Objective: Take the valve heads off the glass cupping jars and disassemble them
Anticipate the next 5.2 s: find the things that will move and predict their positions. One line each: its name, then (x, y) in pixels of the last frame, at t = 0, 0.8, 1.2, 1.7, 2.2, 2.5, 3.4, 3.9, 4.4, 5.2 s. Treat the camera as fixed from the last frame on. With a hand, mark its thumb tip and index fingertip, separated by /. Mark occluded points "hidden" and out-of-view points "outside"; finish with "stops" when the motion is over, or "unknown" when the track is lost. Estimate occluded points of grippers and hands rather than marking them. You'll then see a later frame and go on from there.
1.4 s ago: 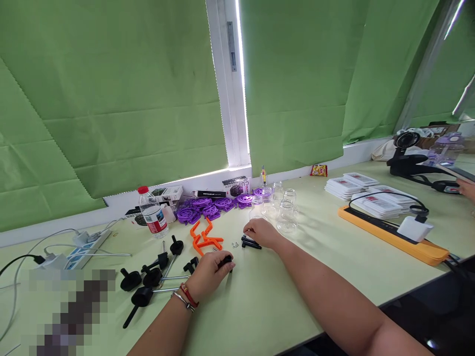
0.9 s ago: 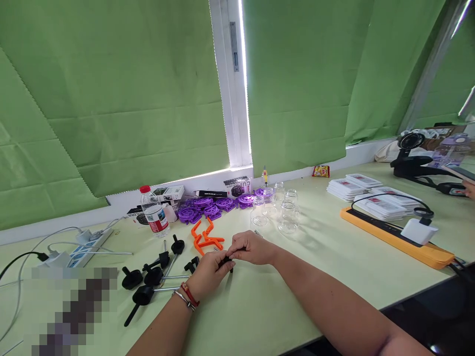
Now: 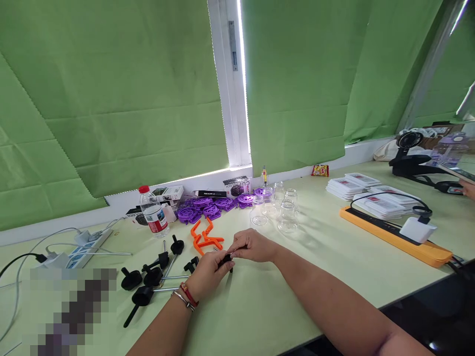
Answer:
black L-shaped plastic valve piece: (228, 260) (227, 262) (226, 261) (227, 262) (225, 261) (210, 252) (201, 268) (199, 263) stops
black L-shaped plastic valve piece: (252, 245) (252, 245) (252, 245) (252, 245) (252, 245) (252, 245) (252, 245) (249, 248) (235, 259) (225, 265)
left hand: (234, 262)/(231, 268) (234, 262)/(230, 269) (234, 262)/(229, 270) (233, 261)/(232, 266) (232, 261)/(232, 259) (214, 246)/(210, 243) (202, 256)/(201, 259) (206, 247)/(206, 252) (235, 261)/(235, 261) (229, 269)/(226, 274)
right hand: (234, 253)/(227, 252) (262, 235)/(259, 233) (247, 230)/(239, 223) (230, 256)/(226, 255) (232, 258)/(228, 262) (234, 246)/(228, 244) (248, 230)/(249, 231) (254, 252)/(256, 249) (244, 236)/(243, 240) (254, 237)/(250, 236)

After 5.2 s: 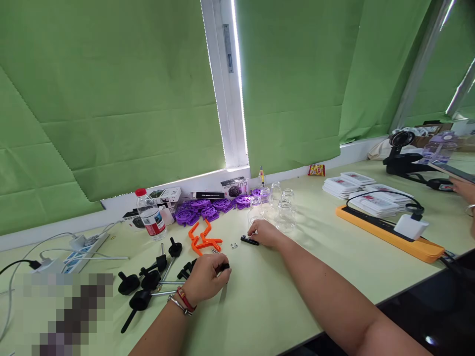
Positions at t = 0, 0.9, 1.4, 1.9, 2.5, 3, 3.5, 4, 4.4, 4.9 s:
right hand: (253, 238)/(248, 237) (233, 242)/(230, 242) (228, 264)/(222, 264) (228, 265)/(224, 263) (252, 227)/(250, 227) (257, 239)/(253, 235) (255, 235)/(254, 234) (239, 227)/(242, 225) (224, 255)/(227, 253) (225, 255)/(228, 256)

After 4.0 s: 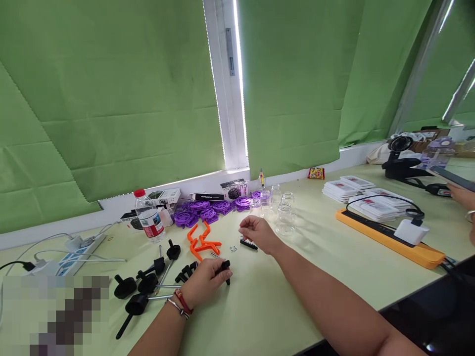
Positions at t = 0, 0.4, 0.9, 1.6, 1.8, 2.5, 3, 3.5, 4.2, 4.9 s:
black L-shaped plastic valve piece: (226, 269) (227, 270) (229, 271) (226, 274) (222, 276) (207, 287) (202, 291) (205, 296) (205, 296) hidden
black L-shaped plastic valve piece: (249, 244) (249, 244) (249, 244) (249, 244) (249, 244) (249, 244) (249, 244) (245, 245) (230, 266) (229, 270)
left hand: (233, 271)/(227, 280) (232, 272)/(225, 279) (233, 275)/(224, 279) (233, 273)/(225, 281) (229, 268)/(224, 267) (209, 272)/(207, 272) (202, 272)/(203, 274) (210, 262)/(207, 268) (233, 268)/(231, 270) (233, 273)/(227, 276)
right hand: (239, 230)/(241, 228) (223, 258)/(226, 256) (224, 258)/(227, 259) (224, 276)/(225, 273) (225, 270)/(219, 265) (246, 224)/(246, 227) (248, 233)/(250, 236) (252, 251)/(253, 250) (239, 262)/(235, 260) (247, 242)/(246, 244)

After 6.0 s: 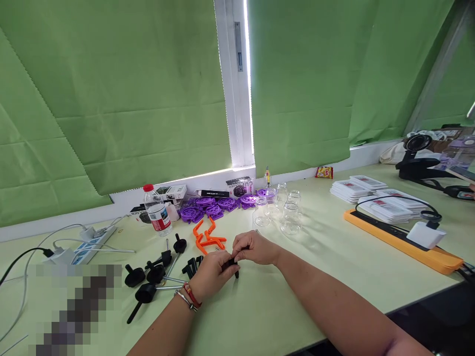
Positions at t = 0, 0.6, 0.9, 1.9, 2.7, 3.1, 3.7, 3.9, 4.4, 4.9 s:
right hand: (235, 261)/(232, 260) (235, 261)/(231, 260) (237, 249)/(232, 249) (248, 238)/(245, 236) (237, 255)/(234, 251) (234, 258)/(237, 249) (235, 263)/(234, 260) (235, 264)/(235, 261) (235, 270)/(235, 266) (232, 266)/(235, 263)

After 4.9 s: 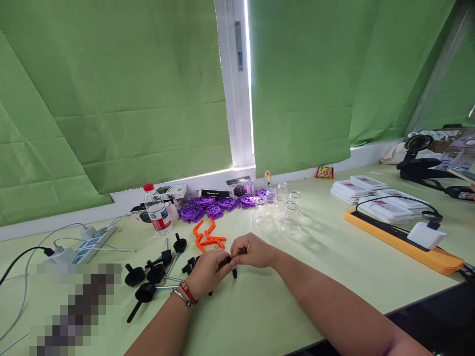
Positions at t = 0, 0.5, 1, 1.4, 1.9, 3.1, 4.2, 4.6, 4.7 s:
black L-shaped plastic valve piece: (233, 266) (231, 280) (228, 283) (221, 277) stops
left hand: (237, 264)/(229, 270) (205, 246)/(205, 248) (218, 258)/(218, 265) (216, 252)/(219, 259) (205, 248)/(205, 254) (217, 255)/(223, 254) (180, 239)/(179, 227) (174, 240)/(180, 233) (172, 237)/(177, 230)
right hand: (231, 266)/(235, 263) (227, 270)/(231, 268) (222, 271)/(224, 271) (220, 263)/(220, 268) (229, 255)/(227, 258) (223, 263)/(222, 255) (235, 247)/(229, 242) (241, 238)/(236, 235) (241, 238)/(236, 236)

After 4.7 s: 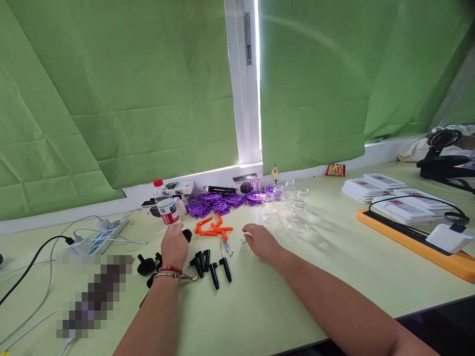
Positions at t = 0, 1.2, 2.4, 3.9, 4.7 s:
black valve head with metal rod: (186, 236) (219, 222) (191, 235) (215, 234) (218, 237)
orange plastic lever handle: (223, 229) (223, 229) (219, 229) (261, 240) (249, 238)
left hand: (180, 231)/(185, 224) (207, 230)/(204, 232) (193, 224)/(193, 229) (218, 229)/(217, 231) (224, 231)/(222, 234)
right hand: (247, 234)/(242, 232) (238, 229)/(238, 226) (224, 236)/(228, 237) (246, 218)/(252, 224) (241, 229)/(240, 228)

